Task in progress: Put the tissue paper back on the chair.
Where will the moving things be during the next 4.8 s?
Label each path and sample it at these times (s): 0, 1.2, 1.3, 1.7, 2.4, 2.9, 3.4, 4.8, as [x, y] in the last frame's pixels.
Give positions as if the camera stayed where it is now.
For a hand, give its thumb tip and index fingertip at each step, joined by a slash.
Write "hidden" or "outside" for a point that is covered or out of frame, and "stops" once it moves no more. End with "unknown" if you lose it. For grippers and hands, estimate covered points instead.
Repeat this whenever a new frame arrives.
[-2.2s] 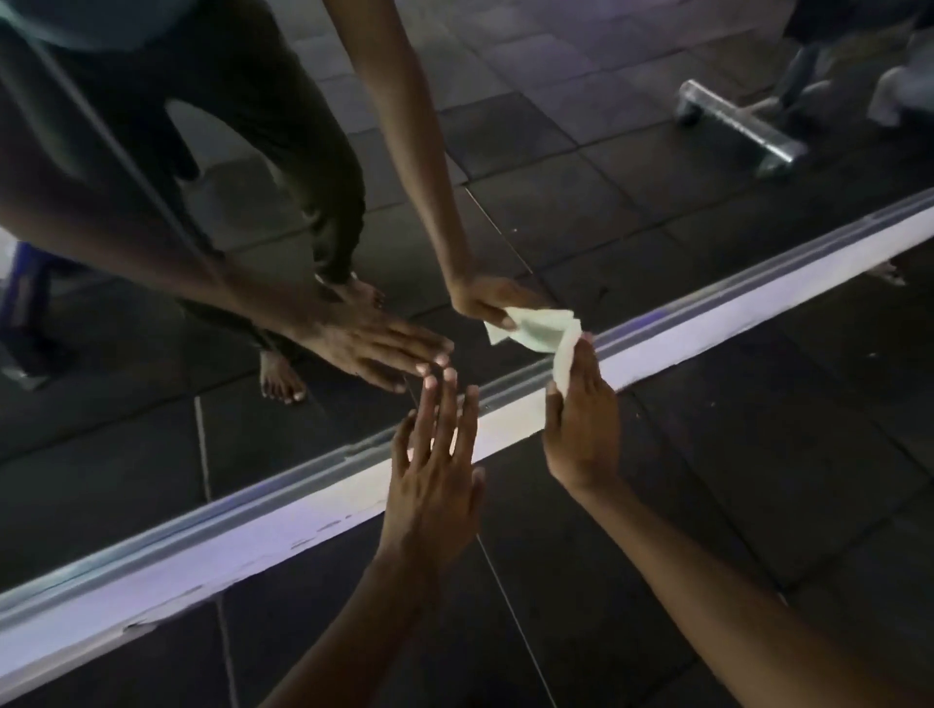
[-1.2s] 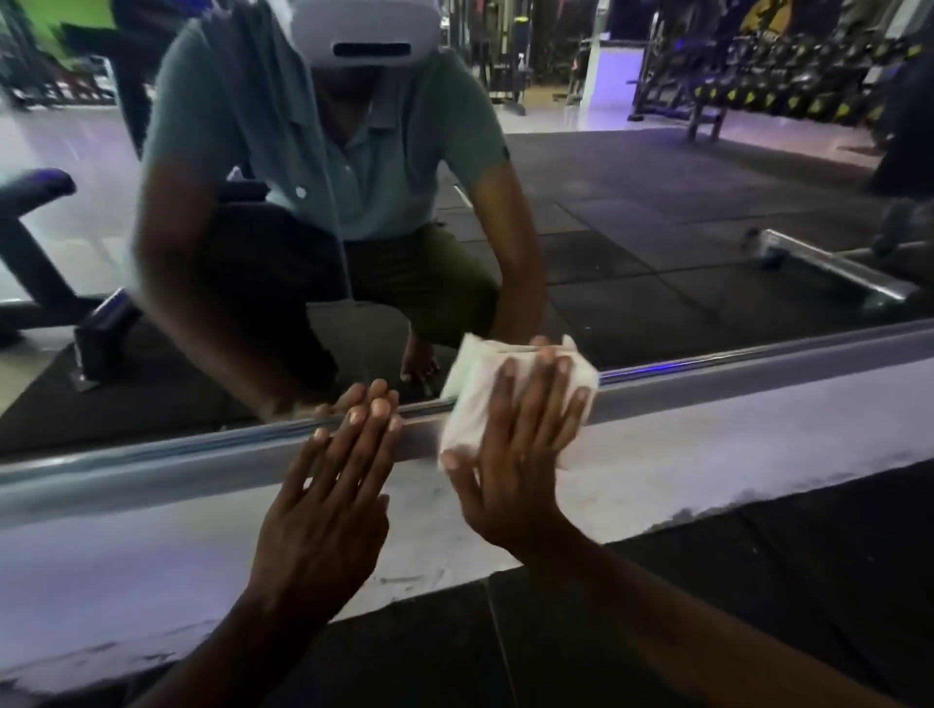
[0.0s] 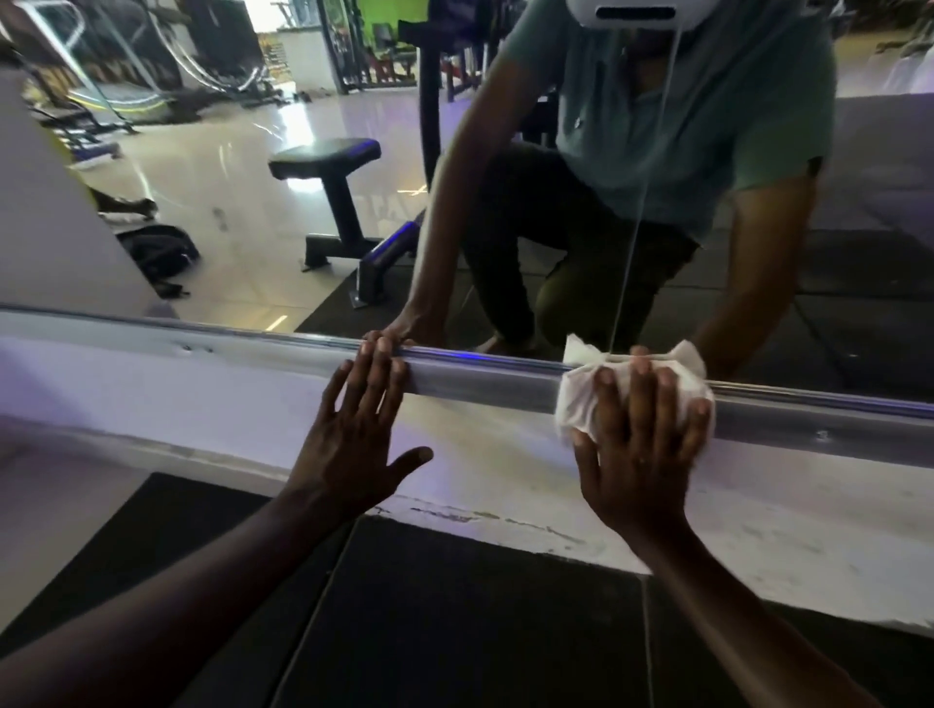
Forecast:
folded white tissue paper: [635, 400] [249, 345] [261, 329] [220, 329] [227, 335] [140, 326] [58, 318] outside
left hand: [428, 439]/[393, 353] [142, 338]/[87, 305] [130, 334]/[91, 304] [160, 349]/[93, 304] [149, 362]/[92, 310] [42, 340]/[12, 287] outside outside
right hand: [583, 421]/[617, 364] [232, 378]/[218, 320] [251, 367]/[228, 303] [209, 359]/[194, 303] [206, 350]/[204, 298] [119, 344]/[115, 289] [54, 340]/[36, 289] outside

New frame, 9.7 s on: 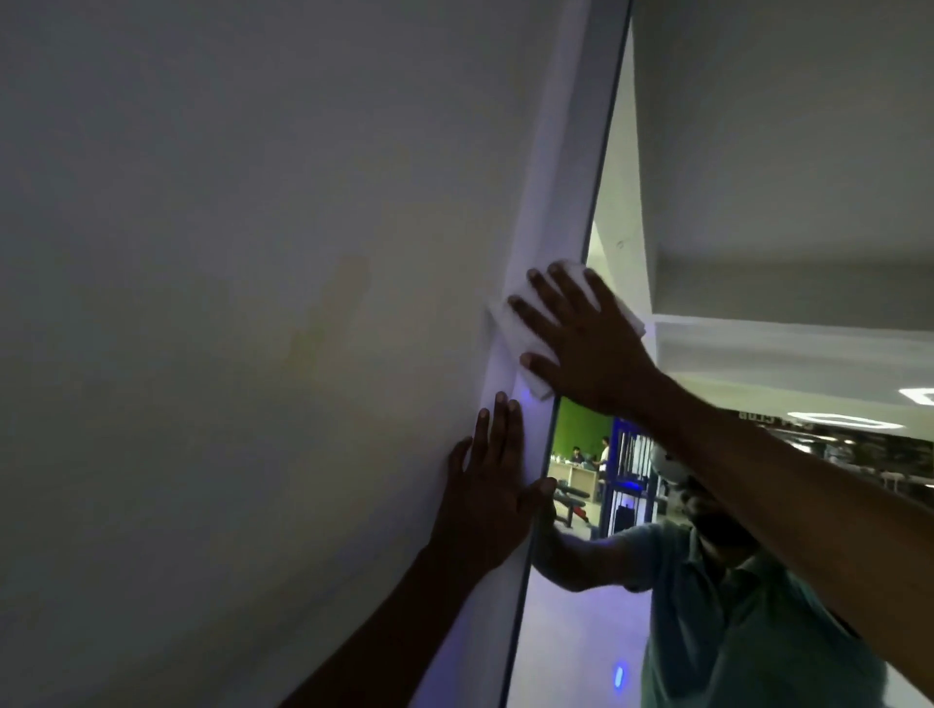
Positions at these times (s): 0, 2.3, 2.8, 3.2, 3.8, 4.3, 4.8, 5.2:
folded white tissue paper: [558, 326] outside outside outside outside outside outside outside
left hand: [549, 471]/[510, 403] outside outside outside outside outside outside outside
right hand: [528, 343]/[526, 290] outside outside outside outside outside outside outside

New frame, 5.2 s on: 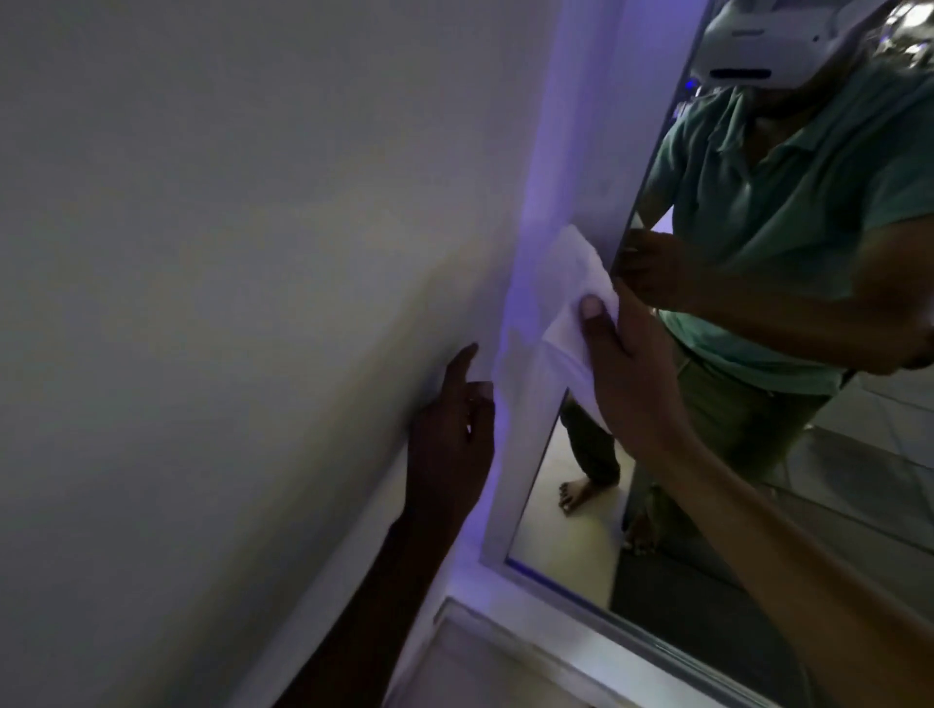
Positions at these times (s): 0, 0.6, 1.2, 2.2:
folded white tissue paper: [579, 318] [923, 562] hidden hidden
left hand: [478, 388]/[473, 343] [684, 574]/[667, 488] unknown
right hand: [586, 298]/[572, 284] outside/[848, 469] unknown

